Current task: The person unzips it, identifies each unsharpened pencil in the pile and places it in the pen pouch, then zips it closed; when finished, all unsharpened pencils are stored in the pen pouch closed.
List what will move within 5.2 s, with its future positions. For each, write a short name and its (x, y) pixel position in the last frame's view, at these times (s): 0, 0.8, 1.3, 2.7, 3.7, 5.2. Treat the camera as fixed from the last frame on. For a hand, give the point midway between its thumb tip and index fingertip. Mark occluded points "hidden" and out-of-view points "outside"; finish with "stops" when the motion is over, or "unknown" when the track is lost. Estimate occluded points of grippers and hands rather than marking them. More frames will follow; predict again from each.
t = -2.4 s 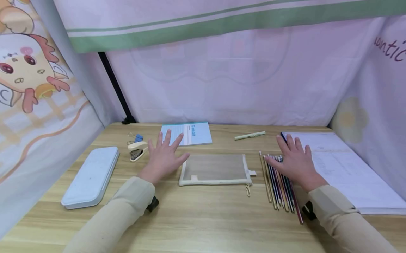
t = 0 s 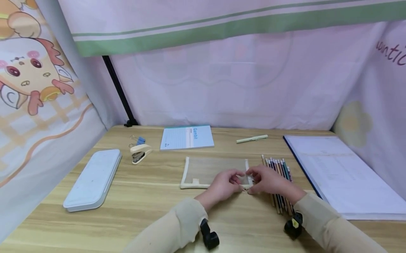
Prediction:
left hand: (240, 182) (217, 178) (190, 178) (216, 175) (213, 176) (204, 174)
right hand: (243, 183) (246, 183) (246, 183) (246, 182) (271, 170) (288, 180)

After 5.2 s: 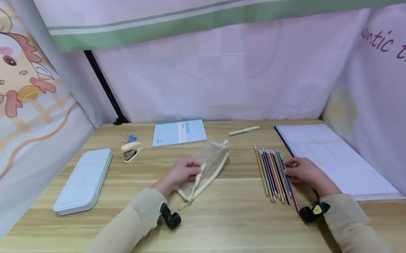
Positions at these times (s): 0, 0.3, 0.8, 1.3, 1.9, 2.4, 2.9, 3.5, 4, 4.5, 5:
translucent mesh zipper pen pouch: (204, 169) (204, 169) (205, 170) (209, 173) (214, 173) (214, 174) (211, 170) stops
pink unsharpened pencil: (290, 184) (290, 184) (293, 182) (255, 163) (226, 165) (218, 173) (213, 170) (209, 172) hidden hidden hidden
left hand: (199, 169) (199, 169) (201, 168) (208, 168) (214, 166) (214, 164) (208, 161) stops
right hand: (281, 169) (282, 169) (286, 166) (259, 149) (226, 156) (228, 159) (270, 163) (273, 167) stops

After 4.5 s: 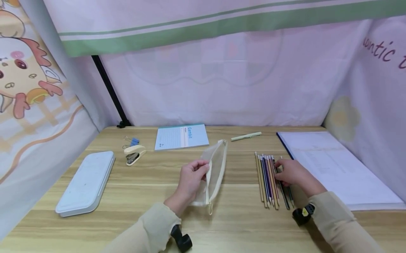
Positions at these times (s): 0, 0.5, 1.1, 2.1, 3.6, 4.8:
translucent mesh zipper pen pouch: (211, 174) (212, 174) hidden (216, 178) (223, 180) (218, 179)
dark unsharpened pencil: (283, 186) (280, 184) (280, 185) (266, 167) hidden hidden
right hand: (273, 172) (275, 173) (273, 177) (265, 158) (238, 168) (269, 177)

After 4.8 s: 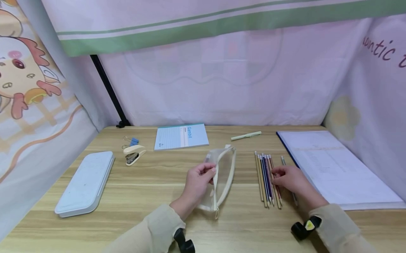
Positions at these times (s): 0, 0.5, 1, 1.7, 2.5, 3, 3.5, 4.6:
translucent mesh zipper pen pouch: (218, 179) (218, 179) (218, 179) (219, 179) (225, 182) (227, 181) (226, 182) (220, 181)
light orange unsharpened pencil: (275, 183) (275, 182) (276, 181) (271, 172) (235, 173) (226, 184) hidden hidden
left hand: (213, 168) (213, 168) (213, 168) (214, 168) (223, 170) (224, 169) (221, 169) (214, 169)
right hand: (269, 176) (272, 179) (271, 176) (267, 166) (231, 176) (223, 182) (237, 176) (257, 174)

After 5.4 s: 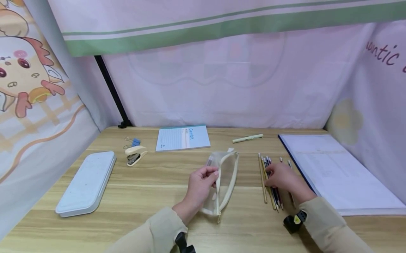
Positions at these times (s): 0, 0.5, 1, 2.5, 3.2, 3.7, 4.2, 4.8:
yellow unsharpened pencil: (268, 184) (269, 182) (271, 182) (261, 174) (226, 186) hidden hidden hidden
left hand: (216, 171) (216, 171) (216, 171) (218, 172) (225, 172) (221, 173) stops
right hand: (262, 177) (264, 176) (266, 177) (259, 168) (226, 182) (251, 166) (252, 171) (256, 171)

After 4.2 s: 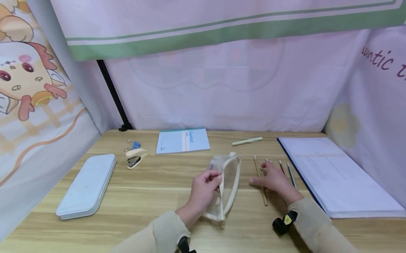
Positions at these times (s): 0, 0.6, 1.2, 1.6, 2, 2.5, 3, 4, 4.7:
translucent mesh zipper pen pouch: (224, 186) (224, 187) (224, 187) (226, 189) (227, 188) (229, 189) (228, 184) (228, 178) (223, 172)
yellow unsharpened pencil: (260, 181) (262, 180) (259, 182) (244, 184) (242, 181) (227, 191) hidden hidden hidden
left hand: (219, 176) (219, 177) (220, 176) (222, 177) (225, 179) (227, 177) (223, 171) (223, 168) (224, 195)
right hand: (252, 174) (255, 173) (255, 175) (240, 179) (238, 177) (228, 185) (231, 188) (224, 206) (226, 197)

